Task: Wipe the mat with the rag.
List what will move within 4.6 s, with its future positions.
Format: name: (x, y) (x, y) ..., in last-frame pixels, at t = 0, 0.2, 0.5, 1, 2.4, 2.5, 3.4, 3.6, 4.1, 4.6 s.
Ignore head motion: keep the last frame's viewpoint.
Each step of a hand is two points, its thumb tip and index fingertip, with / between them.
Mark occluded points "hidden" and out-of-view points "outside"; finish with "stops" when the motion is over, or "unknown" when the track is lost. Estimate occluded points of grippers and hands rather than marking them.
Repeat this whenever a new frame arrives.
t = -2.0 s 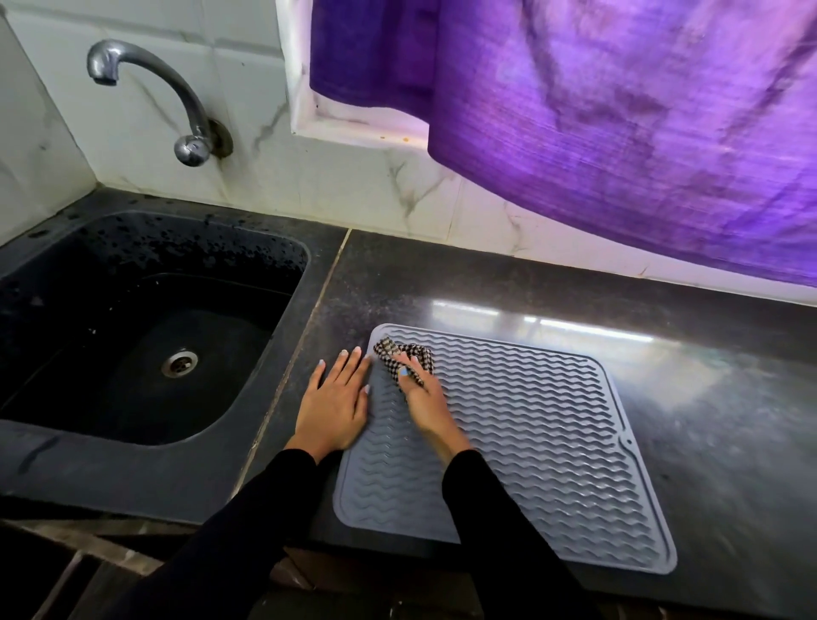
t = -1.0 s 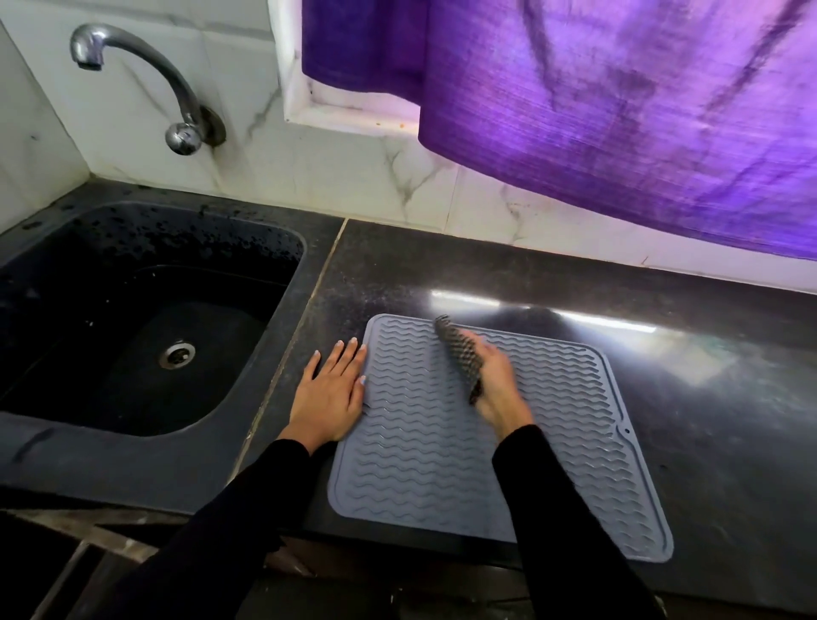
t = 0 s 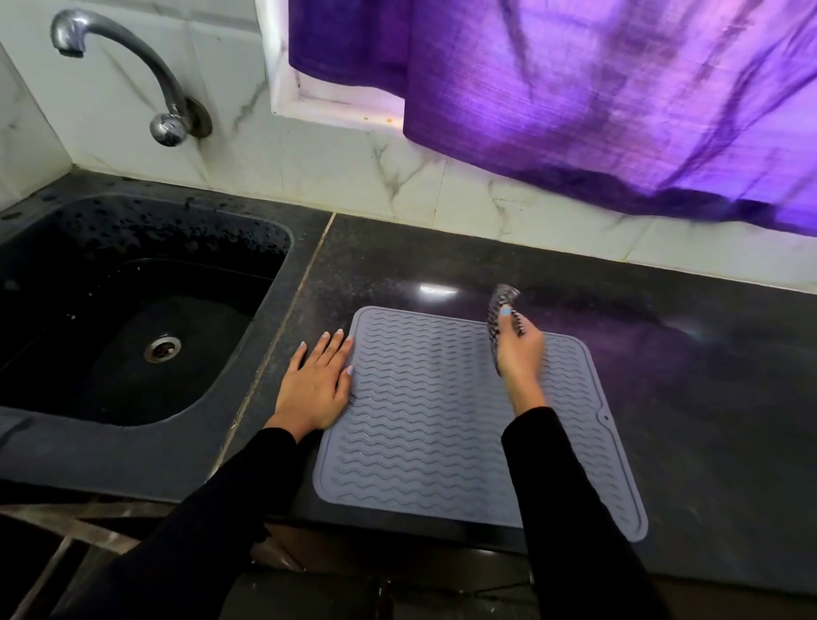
black and white checkered rag: (502, 320) (457, 345) (459, 339) (540, 356) (590, 389) (605, 396) (576, 402) (483, 410) (478, 403) (464, 391)
left hand: (349, 367)/(348, 334) (349, 366)/(348, 334) (355, 368)/(349, 333) (358, 362)/(347, 332) (353, 355)/(341, 329) (352, 367)/(337, 339) stops
right hand: (502, 309)/(499, 312) (429, 356)/(446, 336) (443, 351)/(445, 331) (521, 356)/(533, 346) (606, 379)/(583, 372) (622, 390)/(609, 380) (566, 384)/(546, 384) (443, 428)/(470, 390) (443, 425)/(461, 391) (426, 410)/(454, 377)

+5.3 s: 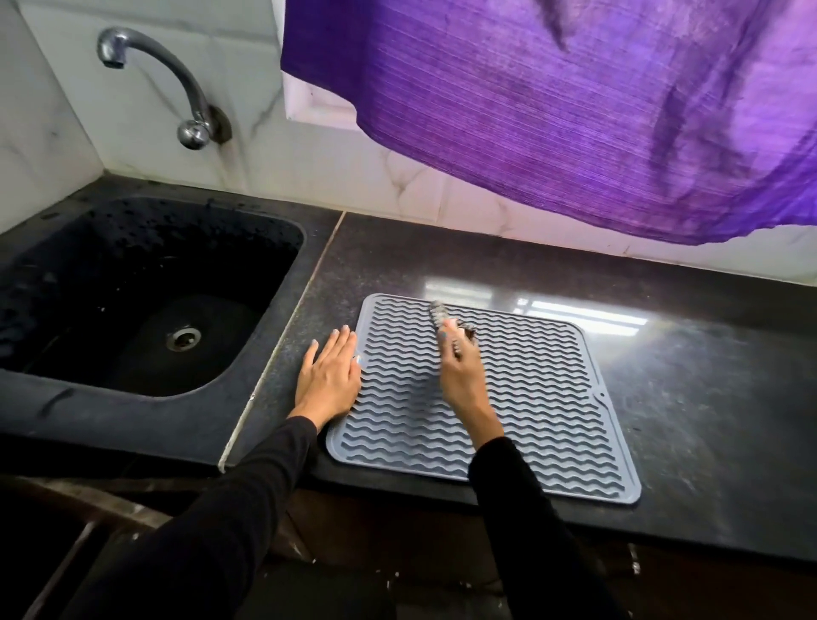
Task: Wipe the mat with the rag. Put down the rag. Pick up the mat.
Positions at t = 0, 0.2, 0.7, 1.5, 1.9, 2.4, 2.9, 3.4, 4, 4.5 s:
black and white checkered rag: (447, 329) (404, 362) (410, 348) (392, 342) (192, 279) (106, 213) (115, 184) stops
left hand: (353, 355)/(350, 327) (351, 352)/(350, 327) (347, 347)/(348, 332) (293, 320)/(299, 326) (176, 268)/(188, 263) (95, 207)/(88, 207) (107, 183)/(100, 181) (110, 156)/(110, 151) (351, 296)/(341, 302) (372, 338)/(346, 340)
right hand: (439, 329)/(436, 321) (366, 391)/(387, 361) (388, 350)/(392, 334) (420, 321)/(376, 318) (225, 264)/(196, 262) (105, 211)/(120, 209) (127, 186)/(130, 173) (157, 174)/(155, 168) (500, 306)/(505, 302) (603, 392)/(612, 397)

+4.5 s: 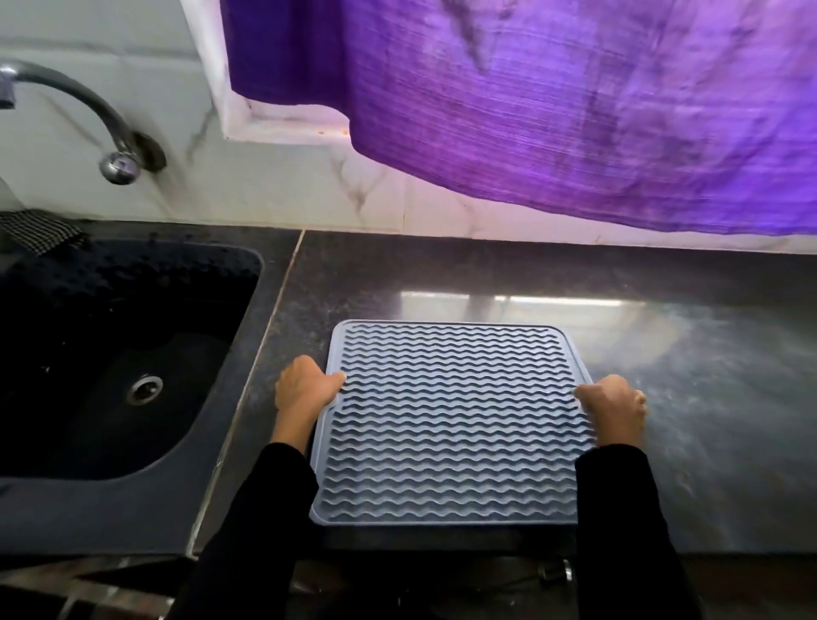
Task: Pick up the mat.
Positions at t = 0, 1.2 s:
gray ribbed silicone mat: (460, 417) (306, 266)
left hand: (344, 375)/(317, 380) (304, 350)/(289, 344)
right hand: (591, 402)/(601, 403) (340, 193)/(330, 189)

